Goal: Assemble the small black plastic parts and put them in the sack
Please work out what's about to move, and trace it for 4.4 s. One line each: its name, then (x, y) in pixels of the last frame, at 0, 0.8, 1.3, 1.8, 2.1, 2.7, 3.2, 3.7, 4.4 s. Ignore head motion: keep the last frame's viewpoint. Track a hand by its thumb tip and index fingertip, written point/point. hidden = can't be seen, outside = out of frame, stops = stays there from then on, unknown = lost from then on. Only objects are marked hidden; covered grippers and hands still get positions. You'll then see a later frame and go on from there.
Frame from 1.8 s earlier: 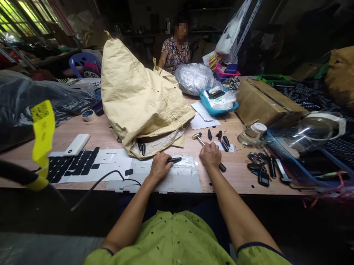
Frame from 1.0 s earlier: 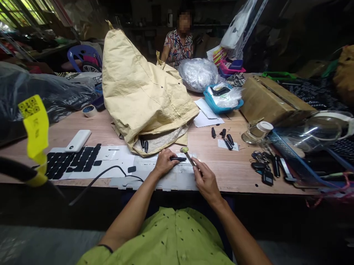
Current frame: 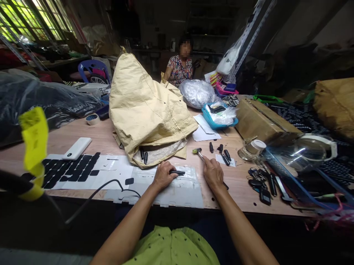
small black plastic part: (146, 158) (146, 158) (146, 158) (146, 158) (146, 158) (155, 156) (171, 159) (175, 171) (175, 172)
left hand: (176, 174)/(177, 172) (172, 223)/(174, 220) (193, 241)/(196, 230) outside (156, 162)/(153, 161) (156, 157)/(156, 153) (173, 162)/(172, 158) (175, 173)/(176, 168) (174, 173)/(176, 171)

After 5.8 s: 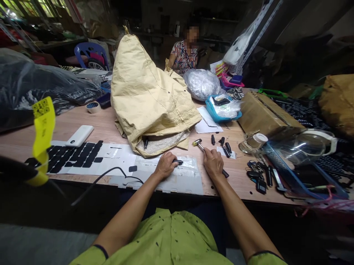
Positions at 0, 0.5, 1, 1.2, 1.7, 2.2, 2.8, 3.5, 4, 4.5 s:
small mallet with black handle: (208, 155) (206, 154) (206, 155) (206, 155) (205, 155) (206, 155) (207, 156) (190, 176) (197, 167) (202, 152)
small black plastic part: (178, 162) (191, 210) hidden hidden hidden hidden hidden hidden hidden hidden
small black plastic part: (145, 144) (145, 144) (145, 144) (145, 144) (161, 151) (177, 160) stops
left hand: (176, 163)/(177, 162) (186, 207)/(193, 205) unknown
right hand: (205, 153)/(203, 149) (204, 153)/(203, 149) (203, 152)/(202, 150) (204, 153)/(203, 150) (203, 153)/(202, 150) (203, 152)/(202, 151) (204, 153)/(202, 151) (189, 176)/(183, 166) (197, 168)/(191, 159) (200, 148)/(199, 144)

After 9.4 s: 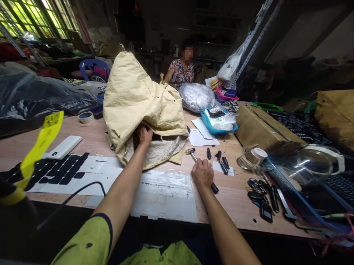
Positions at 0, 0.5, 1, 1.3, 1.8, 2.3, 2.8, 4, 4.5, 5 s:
small black plastic part: hidden hidden hidden hidden hidden (164, 163) (173, 178) stops
bunch of black plastic parts: hidden hidden hidden (159, 153) (155, 152) (150, 155) stops

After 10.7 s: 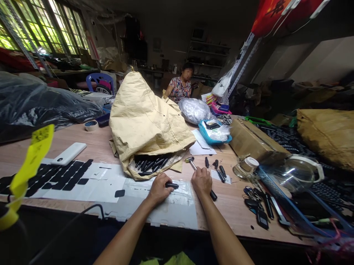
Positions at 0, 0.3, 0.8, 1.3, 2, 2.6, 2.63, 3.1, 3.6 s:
small mallet with black handle: (199, 174) (199, 174) (193, 201) (189, 201) (207, 180) stops
small black plastic part: (172, 185) (172, 185) (173, 184) (173, 183) (173, 184) (182, 141) (183, 140) (168, 257) hidden
left hand: (170, 189)/(172, 185) (171, 188)/(172, 185) (173, 187)/(173, 184) (173, 187)/(174, 186) (172, 186)/(173, 184) (182, 140)/(184, 145) (182, 140)/(185, 144) (168, 259)/(166, 259) unknown
right hand: (197, 171)/(195, 171) (197, 170)/(196, 170) (193, 198)/(189, 189) (188, 201)/(181, 189) (203, 177)/(201, 172) (202, 177)/(201, 174) stops

